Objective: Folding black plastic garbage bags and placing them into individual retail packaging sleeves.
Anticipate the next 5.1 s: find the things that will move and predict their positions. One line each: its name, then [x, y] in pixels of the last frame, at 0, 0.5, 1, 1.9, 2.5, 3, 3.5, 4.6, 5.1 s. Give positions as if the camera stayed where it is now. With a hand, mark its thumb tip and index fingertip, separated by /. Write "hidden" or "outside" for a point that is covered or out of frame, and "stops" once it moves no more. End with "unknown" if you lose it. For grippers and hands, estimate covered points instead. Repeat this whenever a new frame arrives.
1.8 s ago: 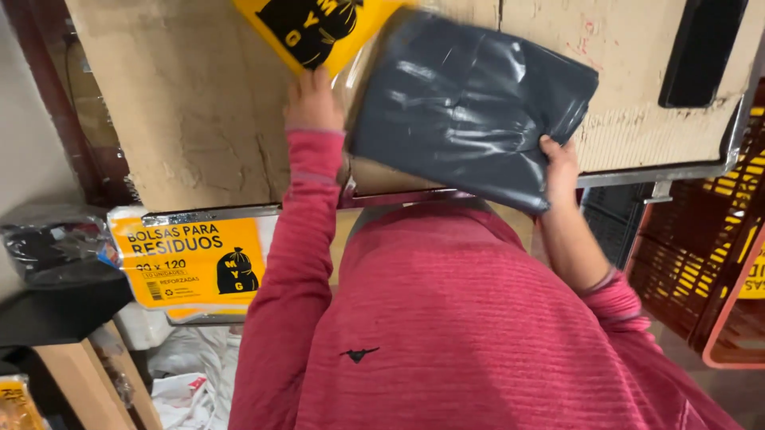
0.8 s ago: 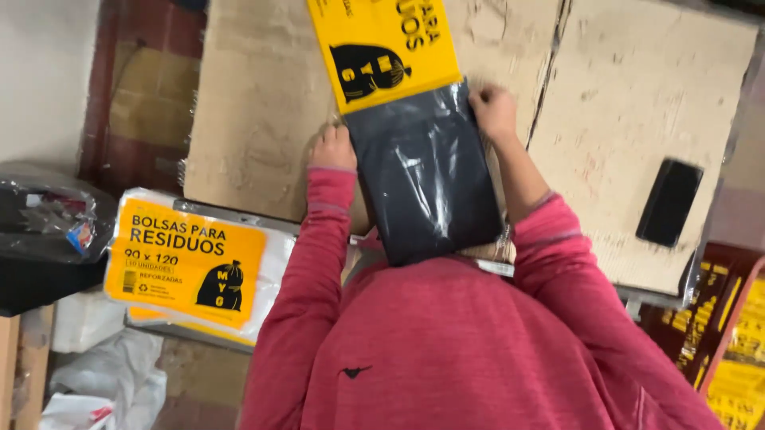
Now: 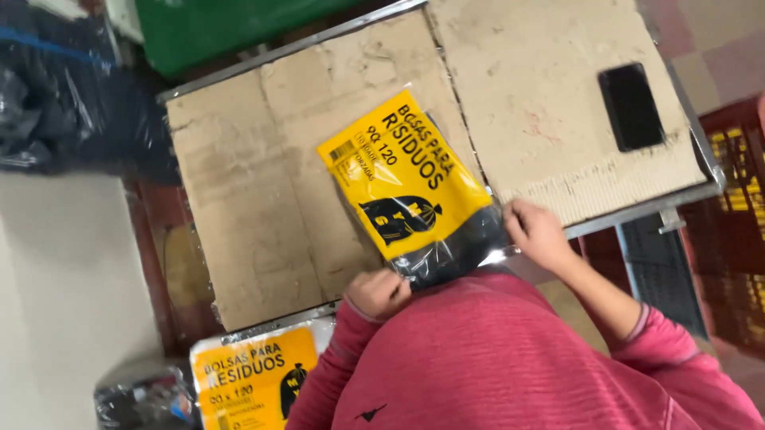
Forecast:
black plastic garbage bag: [448, 248] [618, 279] hidden hidden hidden hidden hidden hidden hidden
yellow printed packaging sleeve: [406, 179] [472, 256] [615, 225] outside stops
black plastic garbage bag: hidden hidden hidden outside [460, 22] [491, 150] [447, 109] [449, 115] [463, 117]
left hand: [409, 281]/[395, 289] [551, 353]/[541, 337] [572, 244]/[563, 247] [399, 36]/[403, 38] [402, 163]/[407, 145] [207, 226]/[214, 232] [322, 219]/[311, 228] [294, 113]/[286, 116] [326, 65]/[338, 63]
right hand: [504, 219]/[508, 217] [685, 288]/[695, 283] unknown

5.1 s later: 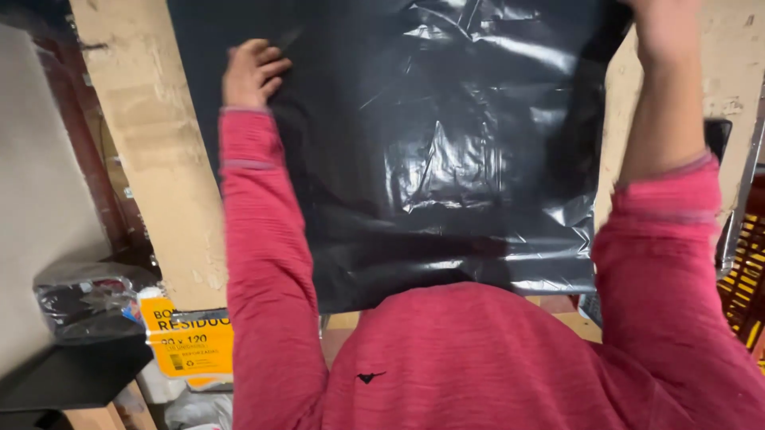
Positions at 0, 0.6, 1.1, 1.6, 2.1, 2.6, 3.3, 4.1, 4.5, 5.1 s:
black plastic garbage bag: [412, 149] [417, 162] [389, 184] [392, 191] [421, 191] [444, 227] [479, 199] hidden hidden [417, 219]
yellow printed packaging sleeve: [191, 338] [191, 338] [191, 338] [191, 338] [191, 338] [191, 338] [191, 338] [236, 294] [233, 291] [157, 144]
left hand: [240, 52]/[264, 44] [225, 85]/[207, 51] [229, 225]/[221, 216] [403, 188]/[391, 150] [322, 252]/[320, 239] [376, 171]/[382, 191] [461, 159]/[450, 144] [282, 316]/[273, 312] [236, 334]/[233, 329] [235, 173]/[236, 162]

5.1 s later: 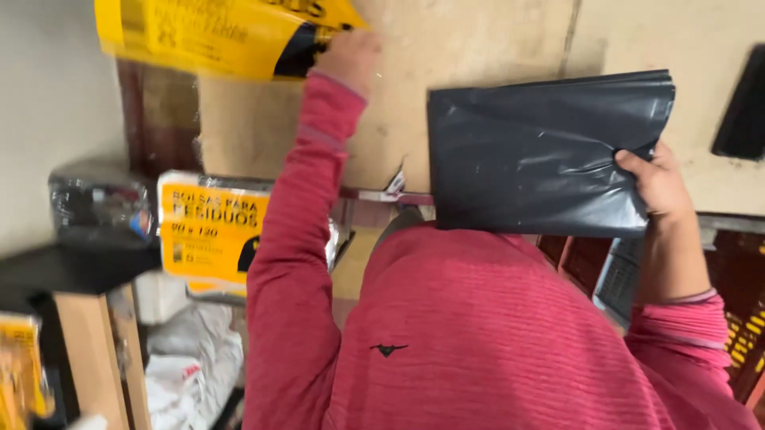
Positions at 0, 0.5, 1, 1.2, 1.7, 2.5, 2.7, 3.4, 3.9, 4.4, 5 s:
black plastic garbage bag: [544, 155] [512, 154] [526, 120] [538, 87] [504, 98] [484, 117] [485, 122] [492, 132] outside outside hidden
yellow printed packaging sleeve: [233, 33] outside [369, 6] [388, 15] [444, 8] outside outside outside outside outside outside
left hand: [362, 60]/[370, 47] [403, 71]/[402, 61] [402, 85]/[400, 68] [402, 105]/[395, 89] [387, 64]/[385, 59] [384, 82]/[379, 75] [387, 77]/[384, 76] [416, 137]/[415, 140] [725, 112]/[718, 112] outside outside
right hand: [621, 155]/[622, 134] [587, 160]/[585, 149] [604, 127]/[600, 119] [605, 114]/[600, 107] [500, 173]/[494, 148] [540, 13]/[539, 14] [558, 27]/[557, 27] [569, 99]/[564, 102] outside outside outside

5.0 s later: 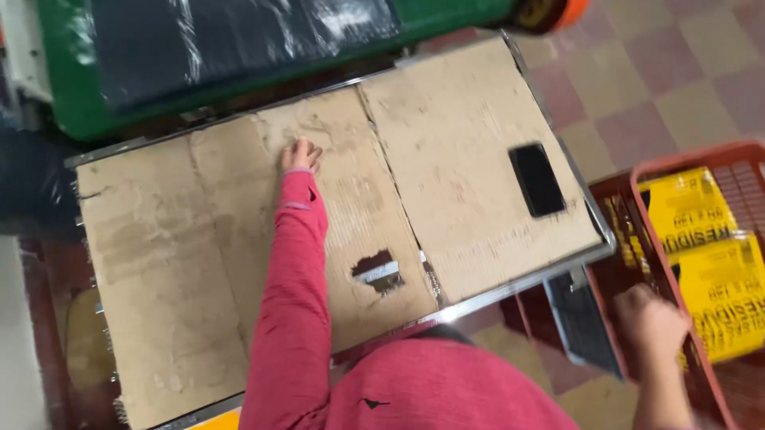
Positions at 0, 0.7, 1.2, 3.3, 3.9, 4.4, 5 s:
black plastic garbage bag: [239, 42] [288, 153] [309, 92] [354, 195] [354, 215] [354, 188] [350, 191]
left hand: [299, 134]/[303, 138] [228, 322]/[241, 293] outside [101, 140]/[169, 134] [243, 153]/[229, 119] [151, 146]/[147, 139] [312, 204]/[303, 183]
right hand: [628, 291]/[639, 303] [434, 134]/[446, 99] [486, 70]/[481, 76] [475, 87]/[478, 78] [395, 110]/[397, 78] unknown

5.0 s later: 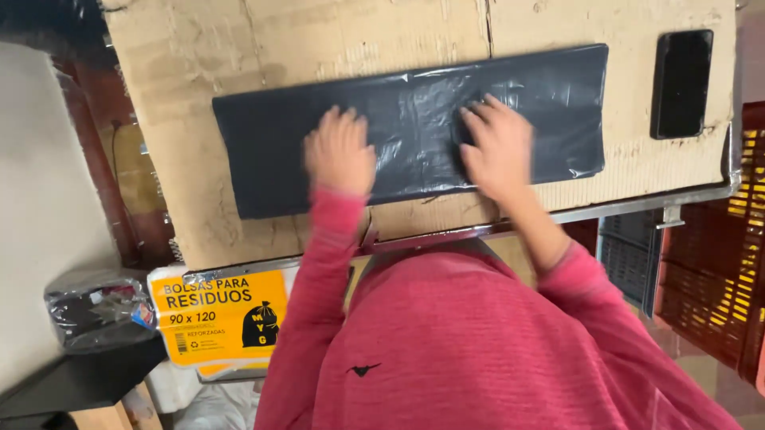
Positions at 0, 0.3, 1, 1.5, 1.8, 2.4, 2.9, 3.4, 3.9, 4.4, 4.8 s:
black plastic garbage bag: [412, 131] [429, 132] [475, 182] [534, 151] [526, 155] [501, 161] [526, 149] [506, 155] [476, 187] [459, 166] [418, 154]
yellow printed packaging sleeve: [225, 318] [225, 318] [225, 318] [225, 318] [225, 318] [225, 318] [258, 312] [221, 308] [248, 112] [272, 85] [298, 95]
left hand: [366, 154]/[360, 129] [375, 152]/[340, 110] [433, 196]/[429, 199] [443, 160]/[434, 161] [461, 141]/[438, 124] [346, 286]/[340, 282] [329, 308]/[325, 307] [231, 322]/[225, 320] [327, 121]/[327, 116] [342, 141]/[337, 118] [326, 169]/[317, 166]
right hand: [464, 152]/[472, 115] [486, 125]/[516, 79] [430, 249]/[427, 232] [506, 236]/[505, 232] [551, 225]/[547, 229] [542, 125]/[545, 113] [570, 130]/[569, 119] [557, 143]/[555, 141] [541, 174]/[537, 164] [522, 156]/[519, 146] [474, 187]/[478, 174]

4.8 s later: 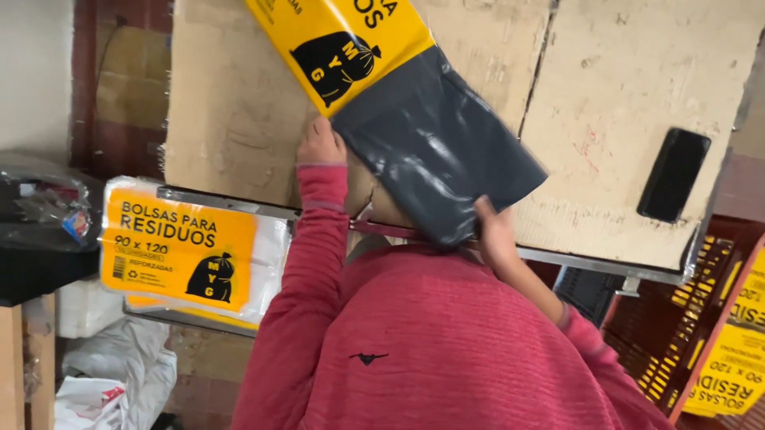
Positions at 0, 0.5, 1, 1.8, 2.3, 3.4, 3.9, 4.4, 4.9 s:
black plastic garbage bag: [436, 149] [405, 172] [431, 202] [731, 320] hidden hidden hidden hidden hidden
yellow printed packaging sleeve: [347, 42] [347, 26] [438, 84] outside hidden outside stops
black plastic garbage bag: hidden hidden hidden hidden hidden outside outside [699, 212] [636, 88]
left hand: [333, 132]/[325, 126] [317, 140]/[318, 117] [360, 213]/[376, 193] [574, 309]/[578, 305] [622, 248]/[629, 239] outside [554, 62]/[542, 53] [400, 166]/[393, 141] [506, 80]/[476, 54]
right hand: [483, 201]/[487, 189] [443, 86]/[447, 91] [491, 187]/[492, 184] [747, 344]/outside unknown

